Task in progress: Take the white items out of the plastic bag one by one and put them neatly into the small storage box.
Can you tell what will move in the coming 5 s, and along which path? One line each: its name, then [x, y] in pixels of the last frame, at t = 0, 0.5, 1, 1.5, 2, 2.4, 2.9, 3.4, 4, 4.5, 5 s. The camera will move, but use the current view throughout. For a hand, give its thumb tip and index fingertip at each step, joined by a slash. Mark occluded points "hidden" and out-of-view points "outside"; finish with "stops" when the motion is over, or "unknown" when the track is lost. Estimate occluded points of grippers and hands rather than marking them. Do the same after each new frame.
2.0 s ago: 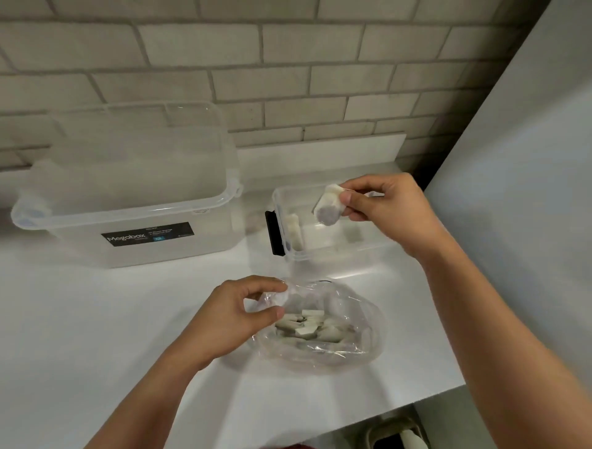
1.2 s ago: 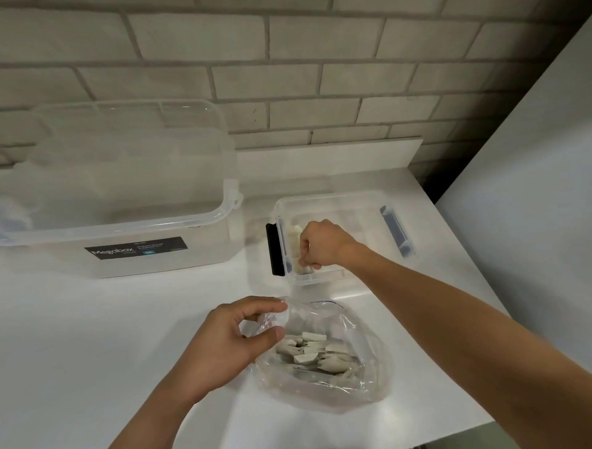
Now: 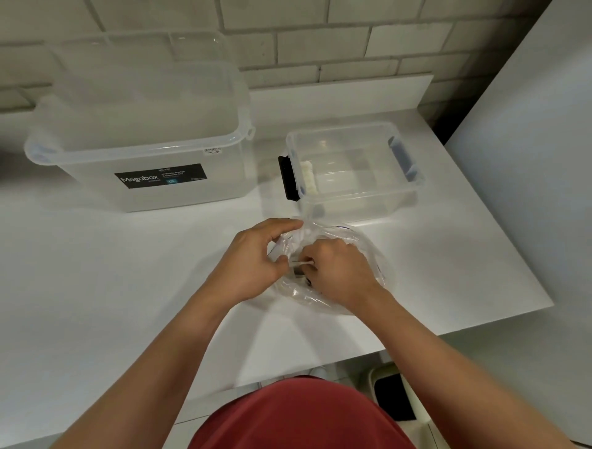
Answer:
clear plastic bag: [319, 267] [322, 272] [323, 274] [318, 277] [321, 278] [333, 258] [337, 253] [336, 251] [325, 258] [334, 267] [330, 271]
white tea bag: hidden [320, 243] [316, 243] [317, 241] [314, 252] [355, 171] [315, 200] [311, 201] [314, 190] hidden hidden
left hand: [283, 258]/[303, 224] [307, 243]/[311, 232] [304, 245]/[307, 247] [301, 238]/[311, 239] [305, 248]/[317, 247] [292, 241]/[302, 221] [297, 239]/[305, 220] [300, 237]/[307, 218] [289, 256]/[309, 221] [291, 262]/[312, 226] [298, 249]/[314, 237]
right hand: [309, 264]/[301, 266] [329, 245]/[323, 235] [332, 236]/[333, 236] [324, 244]/[329, 238] [316, 249]/[320, 237] [368, 165]/[368, 164] [327, 198]/[316, 199] [318, 203]/[323, 196] [343, 262]/[333, 258] [303, 273]/[304, 268] [341, 248]/[339, 250]

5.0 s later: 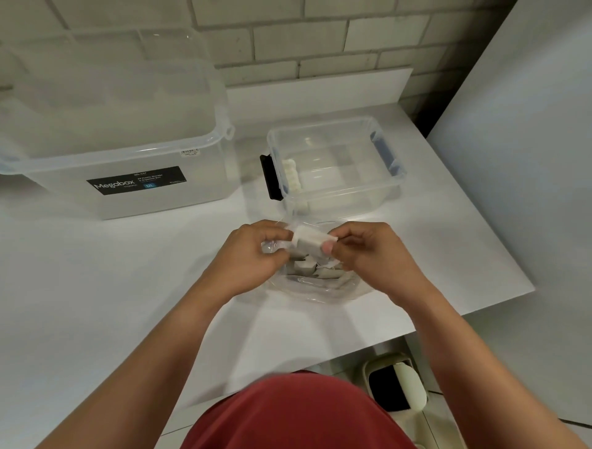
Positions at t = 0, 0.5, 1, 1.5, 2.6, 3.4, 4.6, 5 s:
clear plastic bag: [317, 270] [314, 272] [322, 269] [328, 275] [332, 277] [330, 262] [323, 249] [323, 255]
white tea bag: [312, 242] [306, 243] [320, 240] [318, 254] [319, 260] [328, 202] [305, 165] [305, 165]
left hand: [284, 250]/[299, 236] [299, 235]/[301, 240] [302, 242]/[295, 247] [315, 241]/[316, 249] [310, 251]/[311, 256] [300, 246]/[301, 230] [288, 243]/[294, 225] [279, 247]/[298, 223]
right hand: [327, 246]/[325, 248] [315, 266]/[321, 251] [345, 241]/[344, 219] [318, 245]/[318, 234] [325, 252]/[323, 228] [344, 191]/[341, 190] [309, 154]/[319, 158] [314, 211]/[308, 206]

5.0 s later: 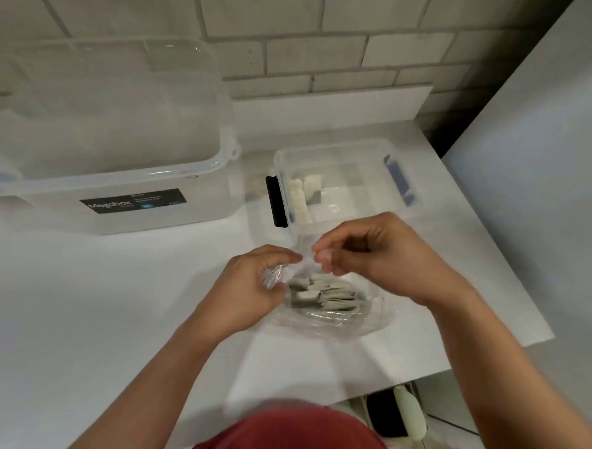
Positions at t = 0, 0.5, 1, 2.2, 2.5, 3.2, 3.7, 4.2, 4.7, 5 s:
clear plastic bag: [328, 298] [320, 301] [325, 317] [319, 312] [316, 311] [330, 316] [334, 317] [336, 298] [334, 290] [335, 289]
white tea bag: hidden hidden [328, 289] [334, 271] [328, 268] [319, 279] [321, 278] [344, 170] [316, 204] [315, 205]
left hand: [281, 285]/[303, 260] [283, 294]/[307, 268] [318, 284]/[315, 276] [305, 270]/[304, 278] [306, 268]/[307, 275] [306, 279]/[312, 283] [311, 279]/[315, 281] [300, 278]/[307, 271] [296, 267]/[301, 257] [297, 268]/[304, 259]
right hand: [322, 257]/[316, 250] [315, 295]/[312, 290] [330, 292]/[334, 288] [356, 289]/[353, 279] [342, 287]/[352, 281] [328, 284]/[326, 272] [333, 272]/[332, 266] [359, 160]/[355, 158] [325, 194]/[320, 192] [321, 194]/[320, 189]

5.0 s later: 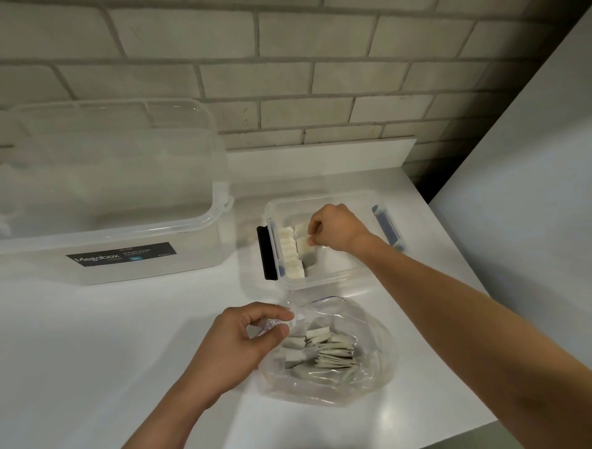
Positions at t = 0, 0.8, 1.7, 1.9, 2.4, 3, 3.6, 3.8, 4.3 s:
clear plastic bag: [325, 350] [314, 356] [316, 387] [316, 388] [316, 385] [308, 384] [312, 386] [315, 393] [320, 385]
white tea bag: hidden hidden [320, 339] [316, 338] [328, 323] [312, 325] [315, 321] [310, 330] [308, 332]
left hand: [286, 326]/[293, 317] [268, 354]/[297, 314] [307, 336]/[310, 349] [305, 345]/[299, 358] [299, 340]/[298, 352] [291, 332]/[292, 352] [291, 335]/[303, 347] [305, 345]/[307, 350] [302, 345]/[303, 338]
right hand: [312, 242]/[311, 236] [341, 347]/[328, 337] [337, 344]/[337, 342] [338, 348]/[331, 341] [364, 338]/[367, 327] [334, 340]/[343, 335] [314, 345]/[325, 323] [301, 358]/[323, 321] [323, 336]/[324, 331]

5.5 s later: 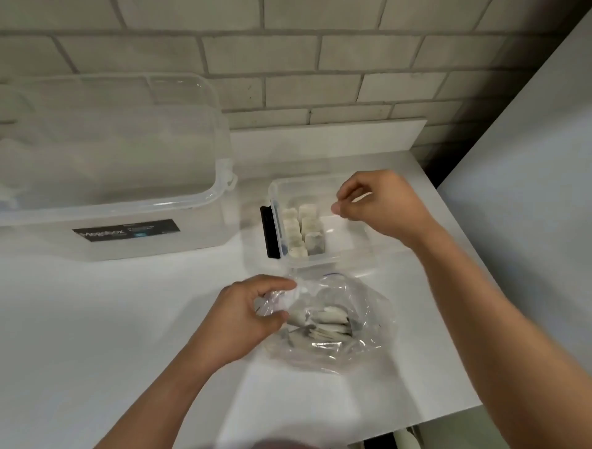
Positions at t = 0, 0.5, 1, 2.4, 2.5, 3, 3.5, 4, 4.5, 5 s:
clear plastic bag: [328, 322] [316, 331] [321, 352] [313, 349] [312, 348] [299, 345] [326, 361] [326, 362] [324, 355] [327, 356]
white tea bag: hidden hidden [331, 320] [317, 305] [315, 303] [305, 295] [322, 332] [321, 323] [329, 323] [319, 315]
left hand: [287, 313]/[298, 285] [274, 324]/[303, 288] [310, 321]/[311, 312] [290, 295]/[296, 303] [287, 293]/[294, 299] [288, 289]/[295, 296] [312, 324]/[310, 308] [306, 319]/[305, 313] [298, 301]/[300, 298] [299, 307]/[303, 303]
right hand: [334, 210]/[342, 203] [326, 334]/[329, 324] [340, 320]/[342, 320] [347, 328]/[357, 305] [344, 327]/[356, 317] [304, 324]/[320, 307] [338, 324]/[332, 323] [345, 306]/[334, 304] [353, 324]/[341, 321] [331, 315]/[327, 287]

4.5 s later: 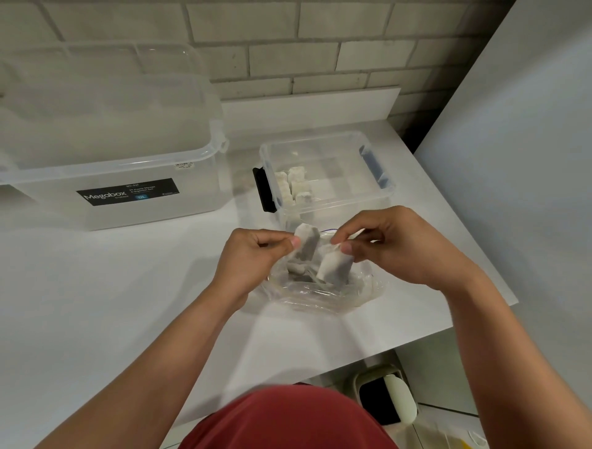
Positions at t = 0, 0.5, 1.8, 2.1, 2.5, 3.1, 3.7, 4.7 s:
clear plastic bag: [321, 280] [324, 280] [327, 282] [324, 268] [325, 264] [326, 262] [314, 267] [318, 284]
white tea bag: [324, 256] [314, 252] [314, 255] [334, 165] [310, 203] stops
left hand: [295, 237]/[296, 235] [296, 242]/[300, 238] [306, 245]/[307, 244] [296, 250]/[296, 237] [292, 246]/[293, 231] [297, 241]/[299, 227] [280, 266]/[297, 229] [308, 263]/[307, 249]
right hand: [344, 246]/[334, 242] [325, 246]/[320, 222] [322, 238]/[315, 232] [349, 151]/[344, 148] [317, 197]/[310, 196] [314, 204]/[310, 199] [338, 272]/[332, 272] [323, 259]/[318, 257]

